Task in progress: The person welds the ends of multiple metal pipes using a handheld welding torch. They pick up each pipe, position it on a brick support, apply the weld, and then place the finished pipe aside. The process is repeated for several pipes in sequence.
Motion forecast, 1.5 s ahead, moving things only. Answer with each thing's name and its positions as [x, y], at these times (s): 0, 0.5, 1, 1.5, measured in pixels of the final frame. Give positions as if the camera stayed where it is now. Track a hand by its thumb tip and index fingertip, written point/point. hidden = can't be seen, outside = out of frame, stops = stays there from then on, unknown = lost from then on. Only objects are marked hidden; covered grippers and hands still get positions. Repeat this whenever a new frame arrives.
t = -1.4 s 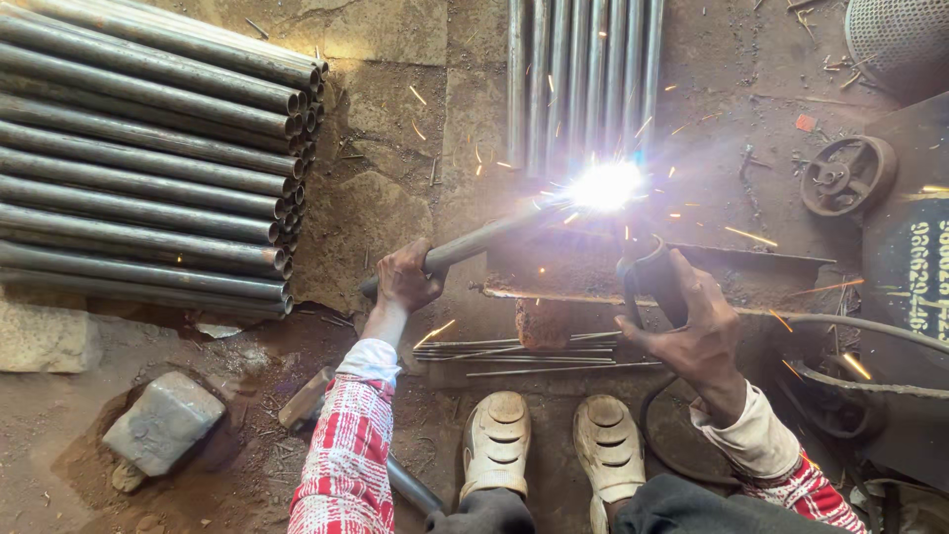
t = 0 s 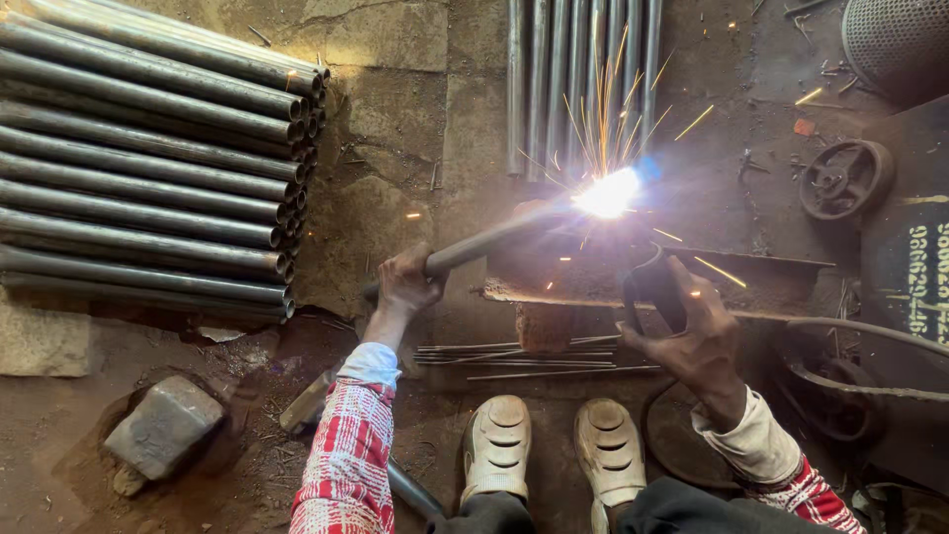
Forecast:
blue welding electrode holder: [655, 285] [673, 298] [789, 392] [809, 427]
steel pipe with flattened end: [477, 246] [491, 244] [511, 232] [511, 232]
left hand: [444, 262]/[429, 261] [447, 268]/[428, 263] [463, 311]/[448, 296] [507, 357]/[507, 334]
right hand: [619, 327]/[671, 255] [635, 341]/[704, 273] [853, 433]/[770, 355] [833, 506]/[782, 391]

